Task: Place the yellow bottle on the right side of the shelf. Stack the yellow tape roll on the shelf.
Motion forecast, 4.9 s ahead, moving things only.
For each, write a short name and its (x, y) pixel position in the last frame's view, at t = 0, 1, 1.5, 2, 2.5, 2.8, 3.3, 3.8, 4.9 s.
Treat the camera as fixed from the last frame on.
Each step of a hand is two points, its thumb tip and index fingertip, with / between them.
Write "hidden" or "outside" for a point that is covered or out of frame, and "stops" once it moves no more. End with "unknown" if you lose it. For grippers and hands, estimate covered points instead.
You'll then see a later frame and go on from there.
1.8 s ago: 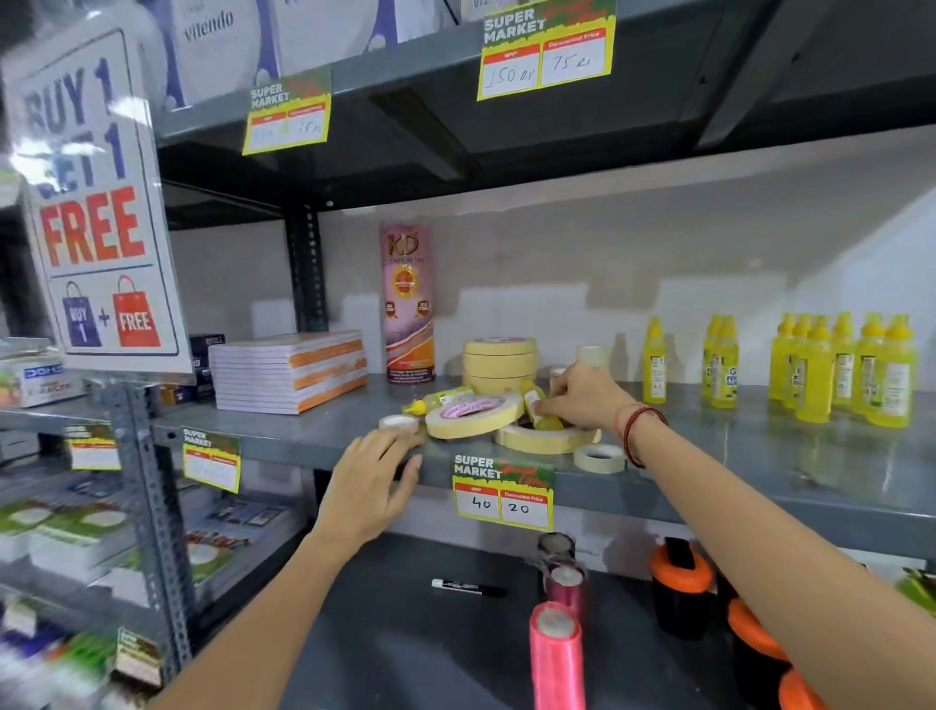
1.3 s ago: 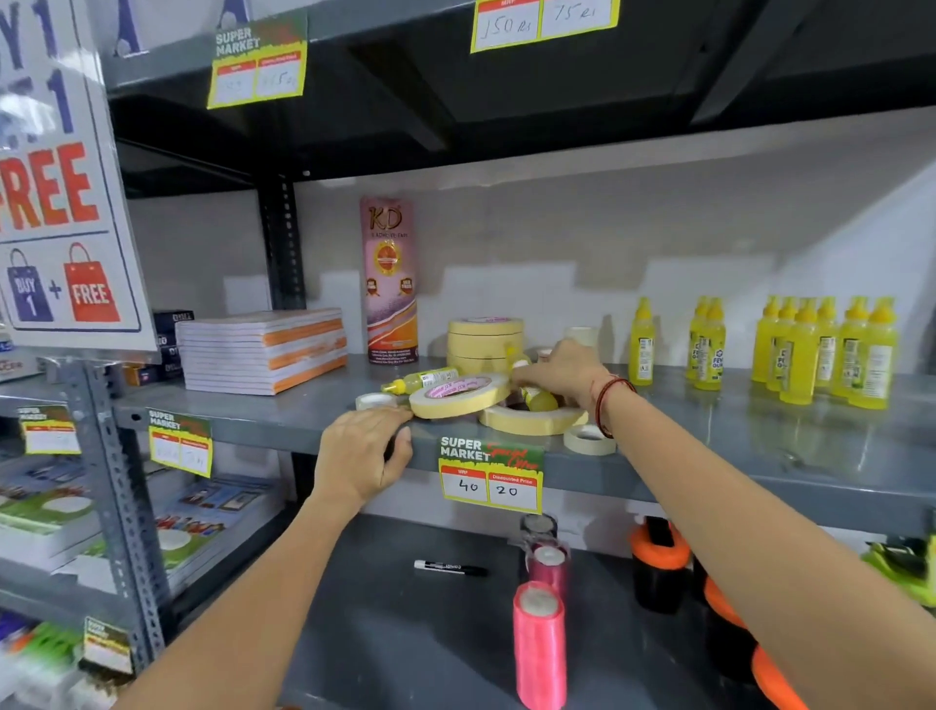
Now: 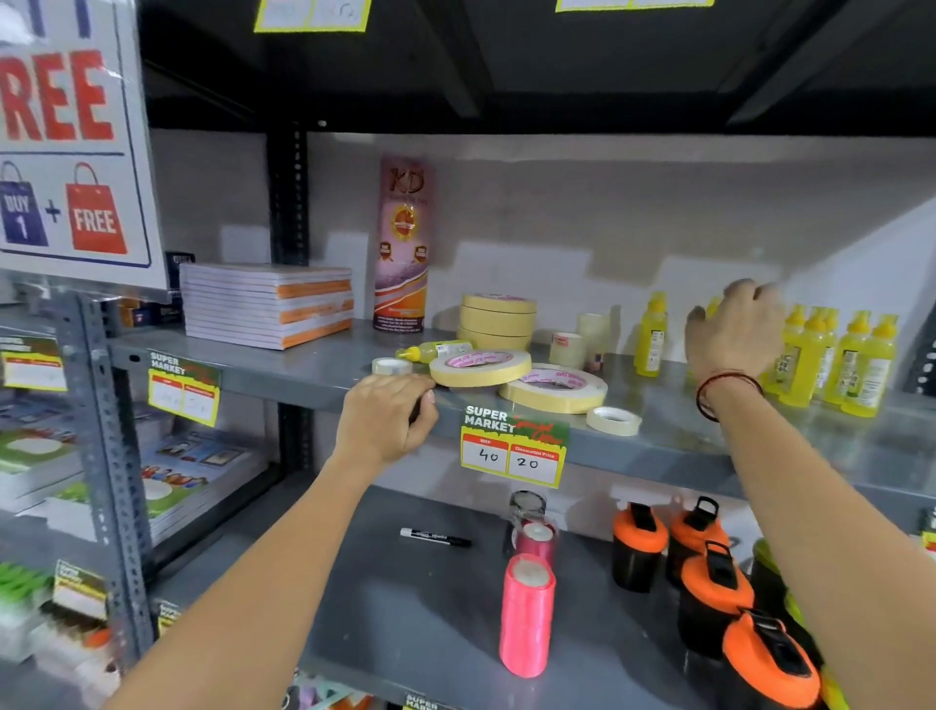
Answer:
yellow glue bottle: (437, 351) (414, 330) (604, 301) (668, 345) (668, 332) stops
yellow masking tape roll: (480, 367) (480, 367) (480, 367) (480, 367) (480, 367) (471, 369) (489, 266) (491, 295) (501, 294)
right hand: (707, 310)/(738, 299) (440, 331)/(434, 318) (593, 308)/(615, 312) (651, 354)/(674, 347) (551, 299)/(564, 298) (464, 388)/(488, 367) (477, 288)/(498, 272) (476, 304)/(491, 290) (504, 396)/(531, 387)

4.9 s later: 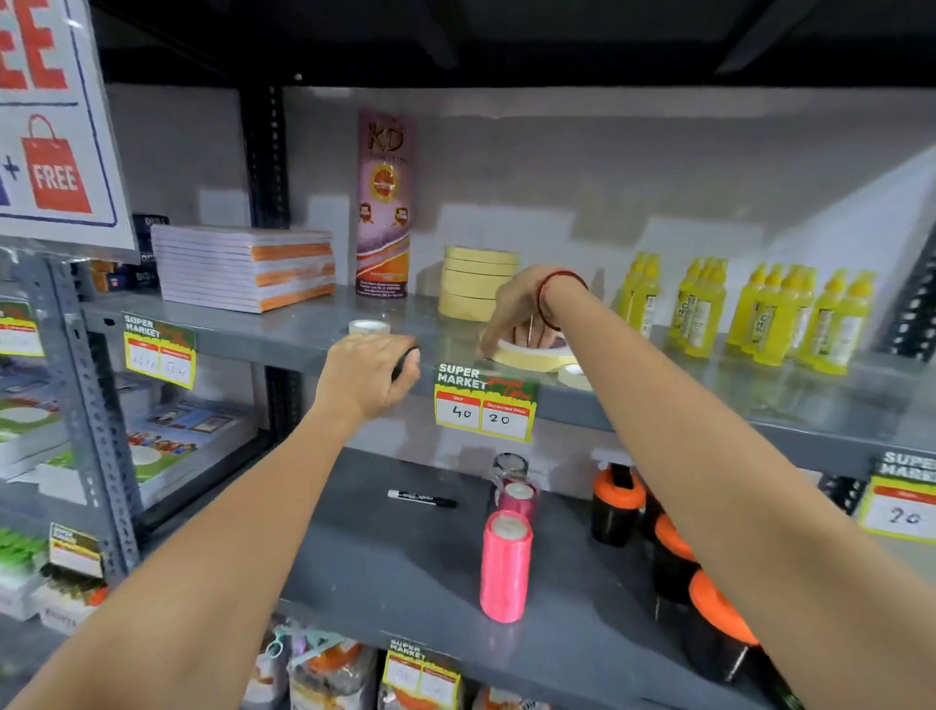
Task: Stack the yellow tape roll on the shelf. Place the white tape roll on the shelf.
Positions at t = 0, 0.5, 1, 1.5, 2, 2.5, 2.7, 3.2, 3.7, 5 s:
yellow masking tape roll: (532, 351) (492, 200) (475, 244) (475, 245) (485, 242) stops
small white tape roll: (369, 328) (369, 328) (369, 328) (369, 328) (470, 305) (567, 283) (564, 293) hidden hidden hidden
small white tape roll: (575, 376) (575, 376) (575, 376) (575, 376) (575, 376) (575, 376) (575, 376) (575, 376) (575, 376) (548, 289)
left hand: (410, 345)/(402, 358) (411, 349)/(409, 355) (410, 348)/(410, 347) (411, 348)/(409, 347) (412, 348)/(406, 354) (446, 347)/(443, 354) (445, 349)/(442, 356) (443, 348)/(438, 359) (444, 349)/(434, 362) (444, 349)/(442, 356)
right hand: (479, 355)/(507, 347) (479, 222)/(508, 209) (463, 246)/(477, 248) (459, 250)/(476, 241) (351, 332)/(384, 327) (539, 279)/(562, 271) (538, 294)/(561, 289) (533, 301)/(556, 299) (524, 309)/(552, 299) (530, 285)/(548, 278)

